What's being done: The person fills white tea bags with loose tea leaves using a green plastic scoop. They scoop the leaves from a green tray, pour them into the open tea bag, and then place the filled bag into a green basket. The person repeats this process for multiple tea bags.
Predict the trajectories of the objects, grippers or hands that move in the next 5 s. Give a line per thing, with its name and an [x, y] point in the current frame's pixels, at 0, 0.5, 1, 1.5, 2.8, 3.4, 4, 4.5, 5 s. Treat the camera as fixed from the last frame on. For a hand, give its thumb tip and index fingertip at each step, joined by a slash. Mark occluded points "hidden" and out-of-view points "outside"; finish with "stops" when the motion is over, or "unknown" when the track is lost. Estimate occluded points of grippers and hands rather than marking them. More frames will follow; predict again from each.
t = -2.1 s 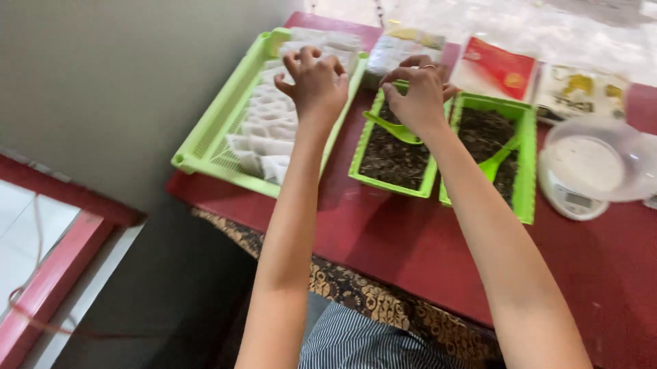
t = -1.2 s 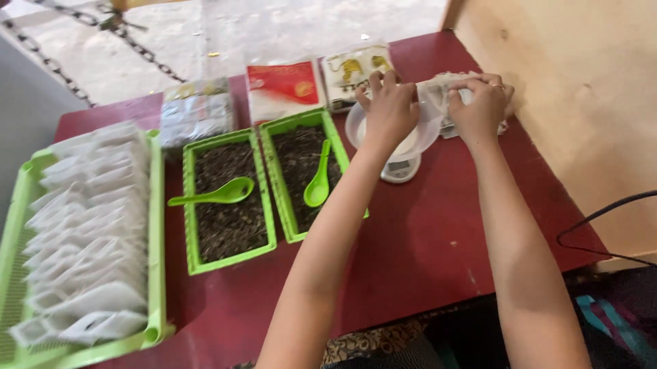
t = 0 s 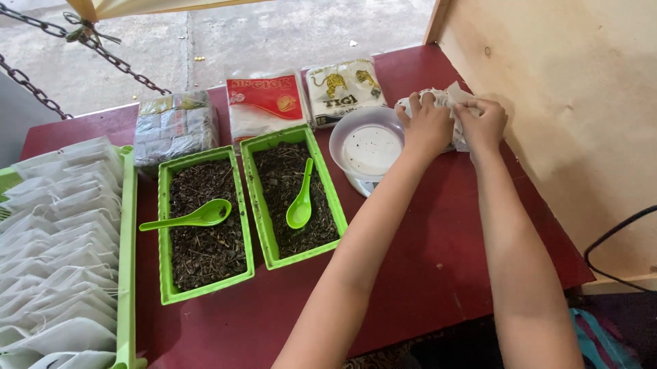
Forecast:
white drawstring tea bag: [457, 99] [412, 92] [314, 119] [245, 145] [241, 171] [241, 187] [250, 187] [243, 172] [245, 155]
left hand: [448, 124]/[443, 123] [412, 109]/[406, 110] [314, 124]/[307, 125] [241, 165]/[235, 165] [223, 179]/[221, 180] [224, 170]/[221, 174] [240, 186]/[231, 184] [228, 173]/[222, 172] [233, 179]/[228, 175]
right hand: [455, 105]/[457, 103] [408, 95]/[411, 93] [315, 110]/[317, 106] [248, 155]/[250, 150] [259, 165]/[264, 162] [249, 189]/[254, 166] [262, 165]/[263, 163] [250, 175]/[263, 168] [255, 162]/[262, 154]

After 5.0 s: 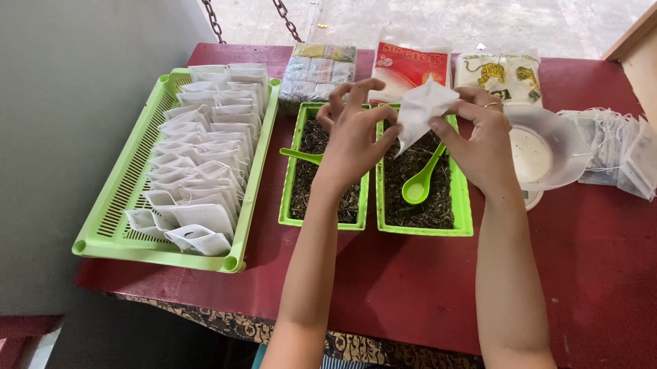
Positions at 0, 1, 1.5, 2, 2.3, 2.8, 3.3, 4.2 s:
white drawstring tea bag: [421, 111] [415, 118] [424, 125] [417, 129] [410, 128] [399, 122] [395, 128] [393, 129]
green plastic scoop: [424, 177] [424, 177] [424, 177] [424, 177] [424, 177] [424, 177] [425, 176] [416, 159]
left hand: [398, 131]/[395, 126] [403, 106]/[392, 120] [439, 167]/[425, 113] [436, 157]/[422, 109] [419, 150]/[408, 117] [400, 144]/[396, 114] [388, 155]/[381, 124] [392, 148]/[382, 121]
right hand: [430, 120]/[436, 116] [414, 142]/[419, 131] [433, 111]/[434, 107] [423, 123]/[425, 113] [420, 126]/[420, 114] [416, 126]/[418, 105] [449, 150]/[449, 140] [428, 144]/[432, 137]

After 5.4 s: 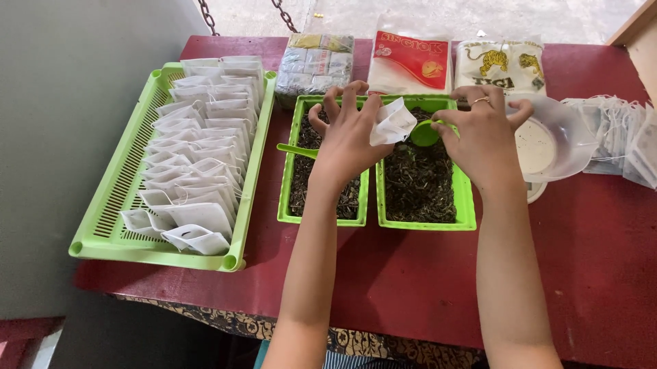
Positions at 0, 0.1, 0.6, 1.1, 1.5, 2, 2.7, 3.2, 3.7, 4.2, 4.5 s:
white drawstring tea bag: [392, 123] [392, 123] [392, 123] [389, 123] [390, 124] [390, 125] [390, 127] [390, 144] [394, 150] [397, 148] [398, 145]
green plastic scoop: [433, 129] [434, 134] [425, 170] [426, 133] [406, 147] [413, 168] [434, 149] [461, 118] [449, 120] [437, 119] [438, 115]
left hand: [390, 143]/[380, 119] [391, 143]/[381, 117] [389, 143]/[379, 119] [386, 140]/[375, 120] [386, 144]/[375, 124] [387, 143]/[375, 125] [387, 152]/[376, 123] [393, 174]/[375, 134] [407, 175]/[384, 143] [409, 169]/[386, 141] [408, 166]/[386, 138]
right hand: [440, 126]/[440, 121] [444, 130]/[443, 123] [429, 144]/[429, 146] [433, 124]/[435, 119] [414, 143]/[411, 140] [415, 152]/[414, 151] [447, 122]/[453, 124] [514, 82]/[509, 89] [485, 92]/[484, 97] [468, 99]/[459, 106] [470, 102]/[461, 105]

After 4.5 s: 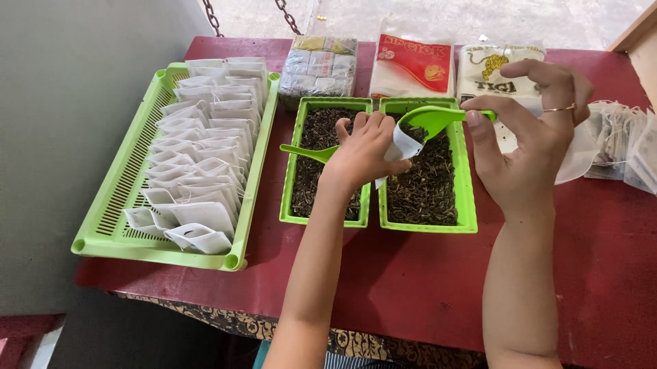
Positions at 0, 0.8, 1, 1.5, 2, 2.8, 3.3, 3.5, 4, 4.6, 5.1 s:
white drawstring tea bag: [400, 147] [396, 135] [392, 132] [400, 127] [411, 114] [432, 102] [441, 102] [443, 99] [429, 104] [431, 103] [440, 96]
green plastic scoop: [442, 117] [475, 99] [460, 124] [442, 158] [429, 164] stops
left hand: [410, 168]/[389, 139] [401, 159]/[383, 133] [397, 155]/[379, 131] [402, 153]/[387, 120] [431, 134]/[395, 118] [425, 151]/[413, 105] [422, 138]/[417, 133] [411, 133]/[407, 133] [424, 131]/[421, 121] [421, 120]/[420, 126] [427, 129]/[426, 112]
right hand: [474, 105]/[465, 108] [531, 83]/[515, 84] [489, 97]/[500, 97] [476, 140]/[474, 140] [396, 180]/[421, 136] [446, 128]/[448, 120] [435, 137]/[441, 115] [441, 136]/[453, 134] [440, 135]/[439, 117] [443, 122]/[448, 110] [451, 113]/[452, 100]

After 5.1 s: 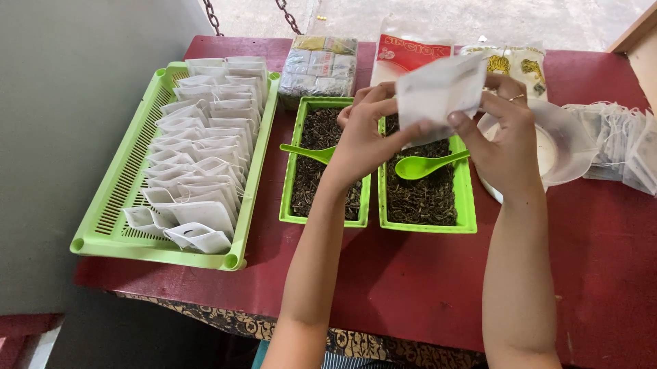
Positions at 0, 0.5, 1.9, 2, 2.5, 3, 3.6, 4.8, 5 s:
white drawstring tea bag: [439, 96] [436, 80] [425, 99] [425, 100] [436, 106] [431, 117] [438, 114] [449, 109] [444, 108]
left hand: [427, 129]/[425, 112] [429, 133]/[425, 117] [425, 125]/[422, 119] [424, 124]/[424, 118] [420, 111]/[427, 123] [431, 129]/[431, 104] [428, 129]/[428, 120] [435, 154]/[432, 144] [438, 149]/[423, 150]
right hand: [450, 113]/[451, 100] [438, 133]/[440, 113] [428, 148]/[425, 119] [435, 134]/[433, 111] [442, 120]/[445, 101] [433, 131]/[433, 116] [438, 126]/[448, 100] [439, 134]/[463, 87] [442, 130]/[455, 115]

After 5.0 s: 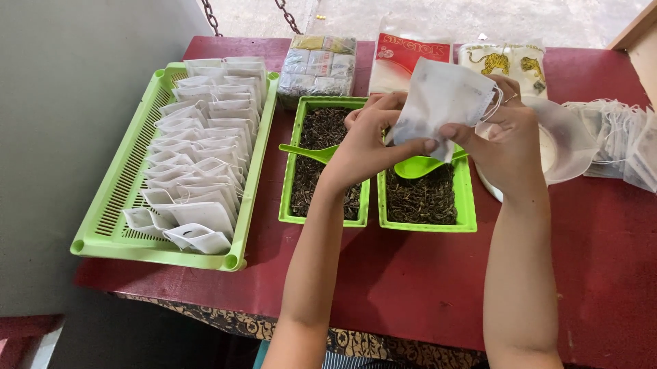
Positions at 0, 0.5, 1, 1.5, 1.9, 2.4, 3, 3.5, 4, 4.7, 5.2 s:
white drawstring tea bag: [442, 107] [442, 108] [437, 108] [431, 105] [434, 118] [438, 134] [434, 146] [439, 143] [427, 135] [429, 144] [430, 141]
left hand: [437, 148]/[422, 149] [429, 133]/[430, 112] [424, 126]/[423, 123] [422, 120]/[422, 114] [424, 132]/[416, 132] [427, 128]/[428, 123] [430, 129]/[431, 122] [432, 130]/[421, 122] [417, 114]/[411, 110] [429, 127]/[425, 119] [435, 131]/[432, 125]
right hand: [442, 128]/[454, 113] [440, 129]/[448, 105] [448, 126]/[466, 117] [450, 118]/[454, 120] [444, 126]/[447, 105] [447, 119]/[450, 115] [439, 125]/[444, 121] [437, 125]/[450, 121] [459, 123]/[440, 107] [434, 131]/[447, 123] [436, 127]/[442, 123]

